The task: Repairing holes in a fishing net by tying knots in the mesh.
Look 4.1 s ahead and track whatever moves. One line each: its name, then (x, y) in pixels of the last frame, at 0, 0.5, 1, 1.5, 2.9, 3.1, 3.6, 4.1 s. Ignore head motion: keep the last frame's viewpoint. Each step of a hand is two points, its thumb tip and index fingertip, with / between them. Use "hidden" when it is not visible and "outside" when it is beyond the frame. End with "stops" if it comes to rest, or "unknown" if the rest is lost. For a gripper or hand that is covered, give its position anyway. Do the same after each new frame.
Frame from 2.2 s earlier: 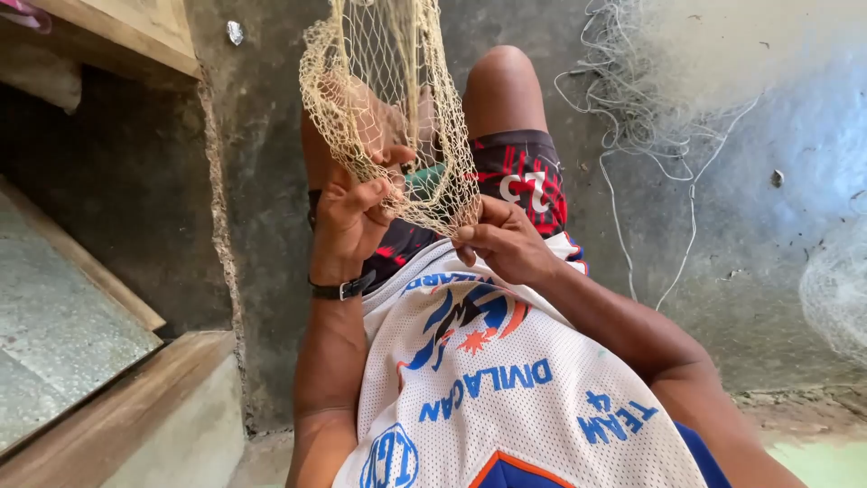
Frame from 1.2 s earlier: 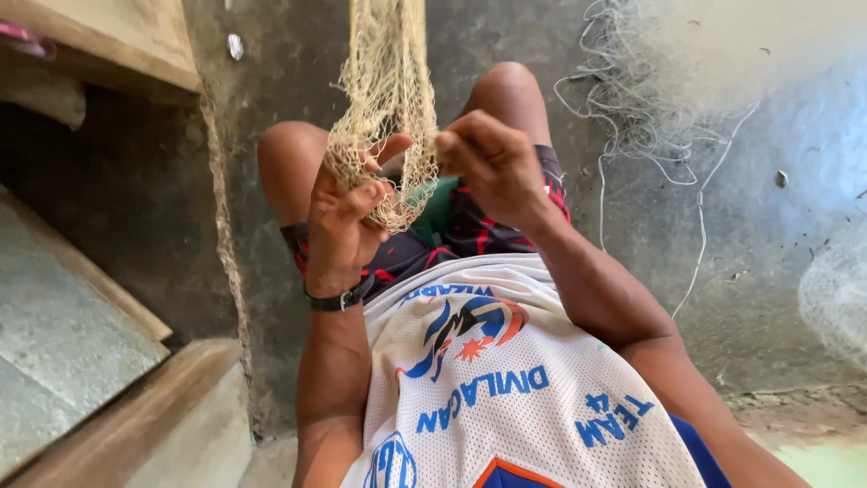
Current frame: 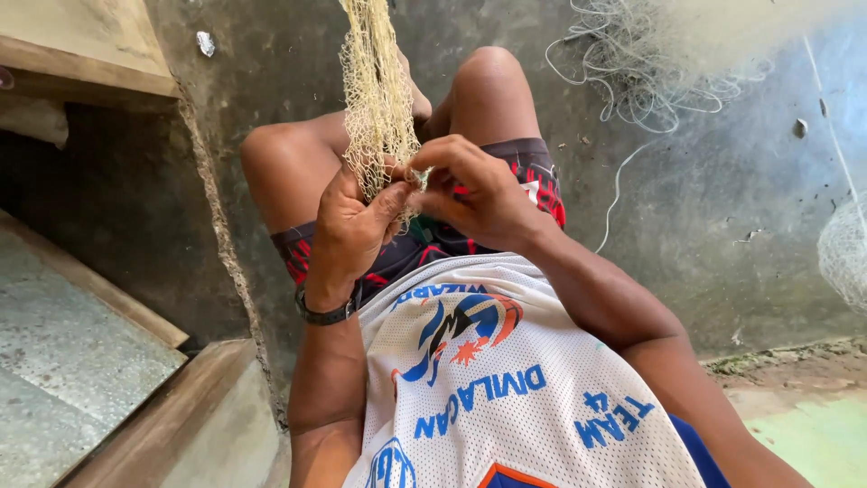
beige fishing net: (378, 102) (359, 97) (366, 99) (378, 89) (389, 68) (367, 65) (353, 42) (390, 34)
left hand: (407, 188)/(401, 176) (398, 174)/(383, 153) (384, 177)/(395, 171) (390, 184)/(386, 170) (404, 164)/(397, 154) (392, 152)/(376, 149) (384, 157)/(355, 150) (397, 159)/(366, 140)
right hand: (412, 199)/(414, 161) (401, 167)/(399, 138) (432, 113)/(437, 126) (443, 138)/(450, 119) (431, 167)/(428, 174) (439, 156)/(437, 148) (413, 158)/(388, 153) (435, 145)/(422, 118)

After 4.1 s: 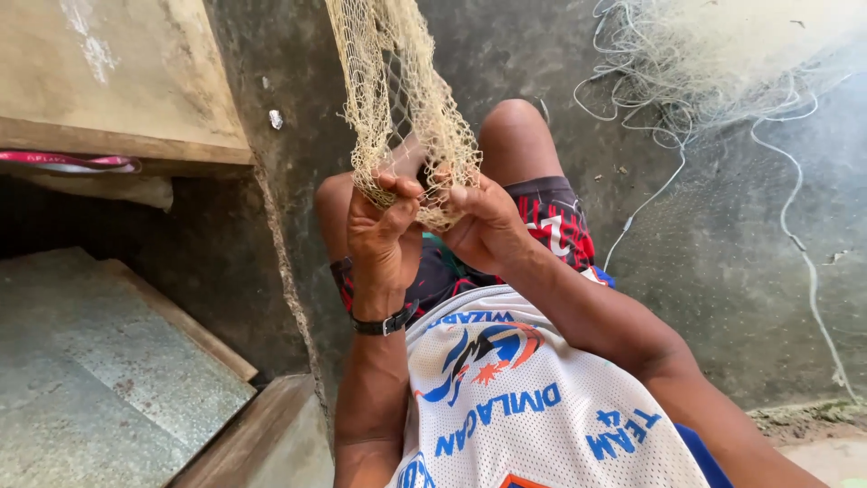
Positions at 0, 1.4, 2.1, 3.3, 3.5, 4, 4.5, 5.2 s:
beige fishing net: (404, 106) (390, 77) (338, 79) (359, 97) (362, 103) (369, 104) (358, 111) (346, 112)
left hand: (415, 200)/(389, 188) (390, 181)/(392, 184) (369, 206)/(376, 212) (379, 222)/(387, 225) (382, 222)/(391, 230) (387, 223)/(394, 223) (384, 222)/(395, 218) (376, 220)/(383, 212)
right hand: (445, 187)/(434, 166) (450, 162)/(452, 120) (406, 206)/(401, 197) (394, 224)/(376, 213) (395, 220)/(377, 221) (413, 218)/(403, 202) (405, 222)/(403, 195) (396, 216)/(393, 185)

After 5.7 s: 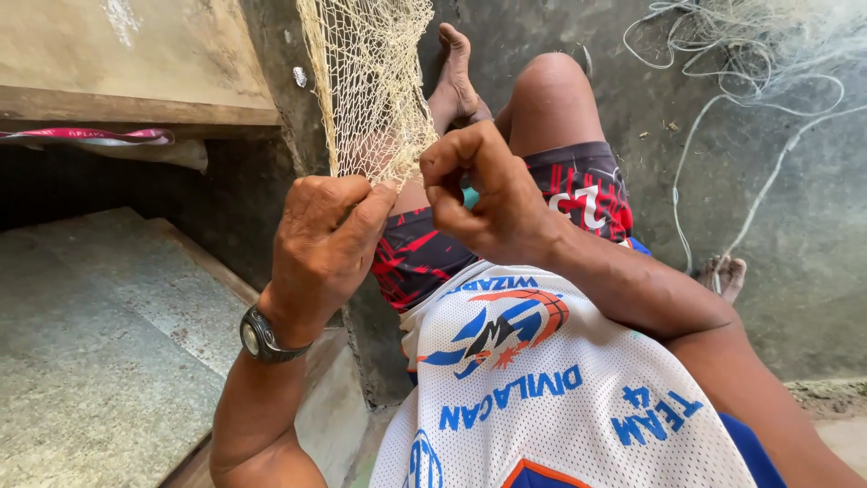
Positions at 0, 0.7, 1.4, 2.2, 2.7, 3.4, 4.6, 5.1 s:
beige fishing net: (373, 89) (380, 86) (344, 107) (312, 92) (320, 104) (315, 120) (316, 98) (306, 88)
left hand: (390, 198)/(397, 189) (391, 201)/(404, 193) (392, 197)/(393, 200) (388, 187)/(391, 189) (387, 190)/(385, 191) (353, 190)/(371, 195) (338, 186)/(352, 181) (324, 206)/(324, 194)
right hand: (431, 185)/(430, 167) (418, 194)/(420, 172) (423, 197)/(450, 190) (416, 187)/(419, 177) (421, 192)/(418, 162) (390, 180)/(385, 176) (409, 305)/(392, 289) (353, 193)/(355, 186)

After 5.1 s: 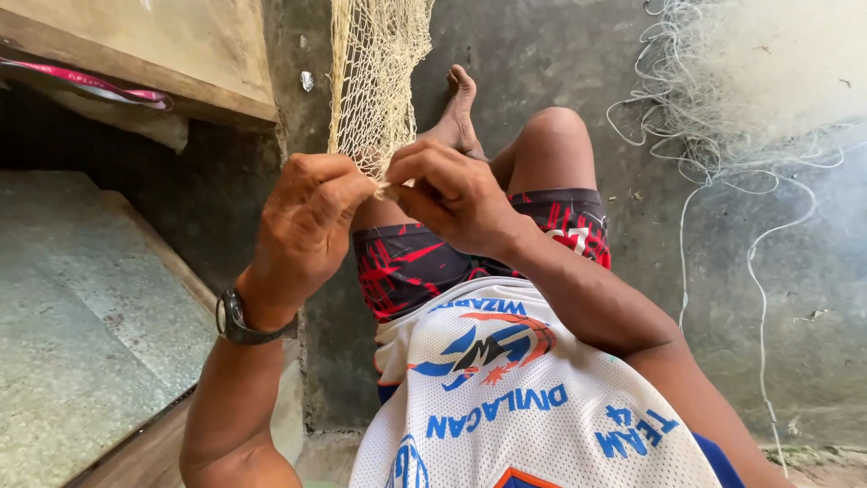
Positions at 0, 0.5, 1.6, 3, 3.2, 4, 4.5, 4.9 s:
beige fishing net: (377, 84) (387, 86) (474, 94) (478, 104) (476, 100) (491, 69) (485, 63) (477, 59)
left hand: (366, 193)/(372, 180) (388, 178)/(390, 180) (430, 95)/(426, 101) (460, 188)/(465, 183) (451, 180)/(456, 175) (511, 162)/(536, 149) (483, 161)/(484, 163) (477, 166)/(481, 170)
right hand: (390, 187)/(394, 182) (420, 190)/(419, 178) (490, 184)/(486, 173) (503, 198)/(497, 191) (503, 197)/(496, 192) (509, 182)/(504, 182) (500, 165)/(495, 166) (492, 172)/(485, 165)

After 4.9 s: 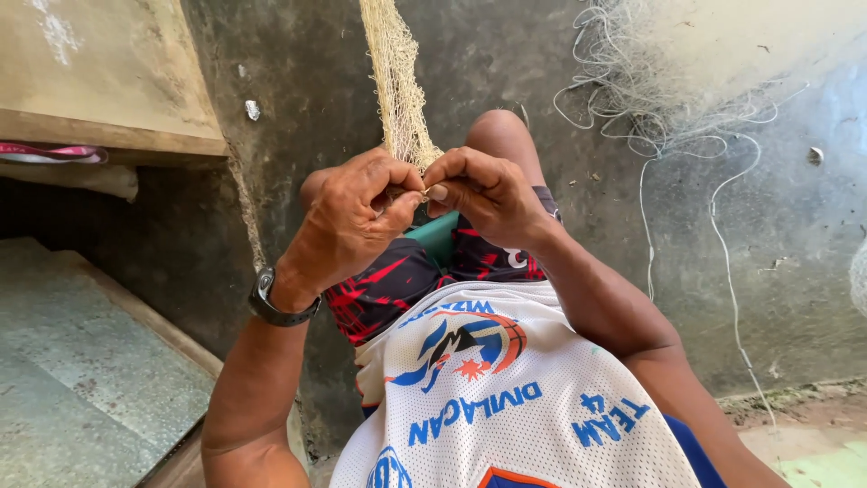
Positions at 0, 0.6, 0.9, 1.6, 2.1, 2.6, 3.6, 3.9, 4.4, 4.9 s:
beige fishing net: (398, 84) (385, 80) (371, 86) (382, 91) (395, 93) (387, 94) (383, 97) (384, 95) (375, 93) (375, 82)
left hand: (417, 188)/(422, 191) (398, 192)/(404, 195) (371, 204)/(376, 205) (381, 189)/(386, 199) (393, 192)/(396, 199) (392, 191)/(396, 198) (389, 188)/(392, 195) (391, 186)/(394, 191) (374, 184)/(380, 191) (373, 181)/(377, 189)
right hand: (435, 189)/(427, 184) (408, 192)/(396, 186) (403, 187)/(396, 180) (401, 192)/(387, 184) (406, 195)/(398, 197) (406, 191)/(399, 198) (402, 193)/(393, 198) (405, 188)/(396, 193) (406, 190)/(387, 182) (392, 206)/(393, 193)

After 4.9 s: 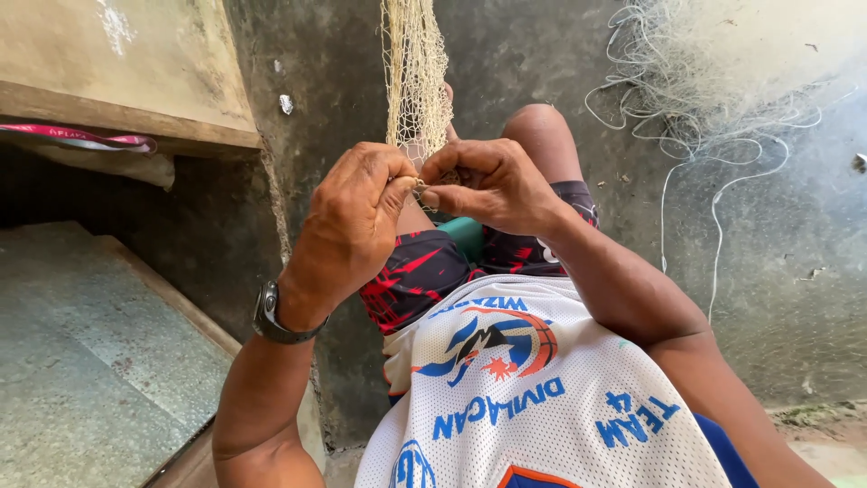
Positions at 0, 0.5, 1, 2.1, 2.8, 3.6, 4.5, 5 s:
beige fishing net: (416, 79) (417, 84) (418, 74) (427, 63) (433, 58) (445, 54) (417, 17) (424, 30)
left hand: (410, 175)/(414, 183) (425, 185)/(423, 171) (425, 182)/(430, 171) (401, 182)/(398, 165) (399, 180)/(396, 167) (404, 165)/(424, 164) (423, 170)/(424, 175) (428, 175)/(426, 145)
right hand: (425, 201)/(426, 188) (443, 177)/(435, 180) (435, 191)/(428, 182) (427, 182)/(419, 170) (431, 175)/(424, 172) (447, 172)/(450, 183) (472, 152)/(458, 160) (459, 160)/(450, 166)

